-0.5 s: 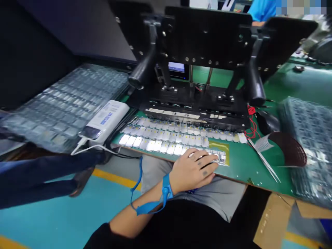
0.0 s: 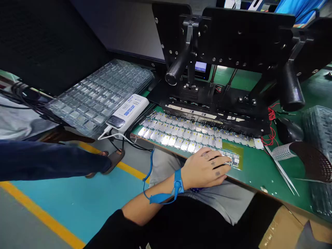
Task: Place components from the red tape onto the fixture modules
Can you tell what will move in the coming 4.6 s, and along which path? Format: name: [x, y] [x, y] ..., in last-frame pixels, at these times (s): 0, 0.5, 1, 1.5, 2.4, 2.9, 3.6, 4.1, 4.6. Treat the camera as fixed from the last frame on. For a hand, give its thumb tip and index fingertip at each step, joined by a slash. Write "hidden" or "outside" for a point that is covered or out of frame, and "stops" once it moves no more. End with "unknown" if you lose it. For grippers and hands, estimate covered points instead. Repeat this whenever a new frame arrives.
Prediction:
red component tape strip: [306, 156] [306, 156] [306, 156] [306, 156] [306, 152] [228, 224] [193, 205] [196, 203] [197, 206]
metal tweezers: [282, 171] [282, 171] [282, 171] [282, 171] [290, 210] outside [273, 186] [265, 184] [267, 186]
left hand: [228, 176]/[229, 168] [226, 175]/[229, 168] [225, 175]/[229, 168] [223, 173]/[228, 168] [223, 173]/[229, 170] [234, 232]/[243, 197] [213, 177]/[213, 167] [219, 181]/[217, 171] [221, 183]/[219, 173]

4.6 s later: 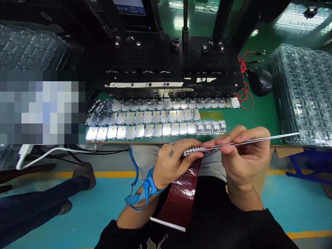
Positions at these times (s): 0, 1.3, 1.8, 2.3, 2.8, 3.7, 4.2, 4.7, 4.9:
red component tape strip: [183, 192] [176, 184] [182, 184] [183, 184] [182, 184] [182, 180] [186, 190] [188, 189] [189, 188]
metal tweezers: [252, 140] [234, 107] [233, 107] [233, 110] [233, 110] [243, 120] [262, 157] [261, 157] [260, 152]
left hand: [204, 155]/[201, 145] [204, 152]/[201, 145] [205, 151]/[201, 145] [205, 151]/[201, 145] [204, 151]/[201, 145] [204, 157]/[200, 148] [204, 157]/[205, 150] [207, 157]/[208, 152] [207, 156]/[209, 151]
right hand: [217, 149]/[239, 142] [211, 110]/[224, 110] [210, 111]/[223, 111] [210, 114]/[221, 114] [210, 115]/[221, 114] [233, 120]/[241, 118] [225, 160]/[253, 153] [223, 160]/[250, 151] [225, 158]/[250, 151]

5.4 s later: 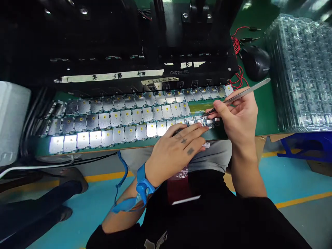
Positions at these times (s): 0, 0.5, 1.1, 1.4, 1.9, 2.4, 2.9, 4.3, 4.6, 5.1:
red component tape strip: [180, 185] [184, 187] [184, 183] [181, 182] [182, 178] [187, 189] [187, 190] [188, 181] [186, 181] [193, 190]
metal tweezers: [238, 97] [238, 97] [240, 106] [241, 103] [249, 104] [282, 167] [280, 163] [254, 111] [257, 111] [286, 150]
left hand: [205, 146]/[205, 142] [206, 146]/[203, 143] [206, 146]/[203, 143] [205, 146]/[203, 143] [206, 147]/[205, 142] [205, 161]/[206, 155] [208, 161]/[209, 155] [215, 146]/[215, 139] [215, 146]/[215, 141] [213, 153]/[214, 148]
right hand: [211, 102]/[226, 99] [211, 103]/[225, 100] [209, 114]/[224, 109] [210, 112]/[225, 107] [222, 108]/[237, 107] [229, 168]/[268, 162] [236, 166]/[269, 160] [223, 116]/[233, 112] [227, 114]/[240, 112] [244, 155]/[272, 147]

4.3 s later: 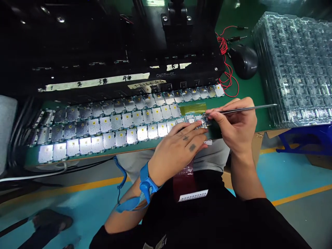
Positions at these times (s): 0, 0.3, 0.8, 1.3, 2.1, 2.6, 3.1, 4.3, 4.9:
red component tape strip: [185, 182] [183, 183] [189, 192] [184, 193] [188, 184] [187, 183] [193, 177] [240, 67] [240, 67]
metal tweezers: [241, 109] [244, 109] [267, 149] [266, 150] [249, 96] [251, 102] [286, 114] [309, 34] [309, 71]
left hand: [207, 145]/[207, 139] [207, 146]/[207, 141] [201, 153]/[203, 148] [200, 154]/[202, 150] [212, 142]/[211, 138] [212, 142]/[211, 137] [214, 146]/[213, 141] [167, 163]/[174, 162] [182, 135]/[185, 124]
right hand: [212, 116]/[222, 111] [216, 114]/[228, 111] [228, 154]/[253, 144] [227, 158]/[252, 149] [224, 97]/[232, 95] [222, 106]/[233, 105] [265, 114]/[259, 120] [303, 45]/[309, 68] [220, 122]/[216, 108]

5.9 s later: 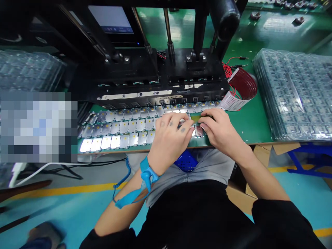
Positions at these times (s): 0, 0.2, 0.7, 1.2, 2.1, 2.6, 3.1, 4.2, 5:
metal tweezers: [296, 93] [296, 93] [296, 93] [296, 93] [296, 93] [296, 93] [296, 93] [238, 95] [235, 111]
left hand: [191, 129]/[192, 124] [191, 136]/[192, 130] [193, 141]/[197, 133] [205, 138]/[207, 127] [208, 125]/[207, 123] [205, 142]/[210, 135] [205, 144]/[212, 139] [204, 143]/[205, 128] [205, 143]/[204, 127]
right hand: [202, 126]/[199, 123] [201, 132]/[200, 128] [215, 133]/[212, 124] [221, 123]/[217, 124] [217, 134]/[214, 126] [216, 137]/[212, 131] [292, 95]/[299, 86] [220, 107]/[218, 105] [213, 114]/[221, 113]

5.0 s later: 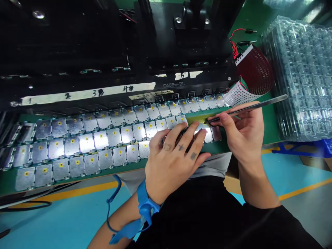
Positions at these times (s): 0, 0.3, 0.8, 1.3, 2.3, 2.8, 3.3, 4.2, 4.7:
metal tweezers: [246, 109] [246, 110] [246, 110] [232, 120] [228, 120] [251, 105] [247, 106] stops
left hand: [207, 151]/[205, 131] [207, 151]/[205, 131] [206, 151]/[205, 131] [189, 156]/[195, 150] [189, 154]/[196, 148] [200, 154]/[204, 141] [207, 153]/[206, 134] stops
right hand: [218, 115]/[229, 114] [218, 115]/[229, 114] [220, 113]/[231, 114] [208, 124]/[233, 115] [204, 125]/[226, 116] [229, 108]/[253, 102] [222, 112]/[239, 103] [220, 113]/[236, 105] [220, 115]/[238, 107]

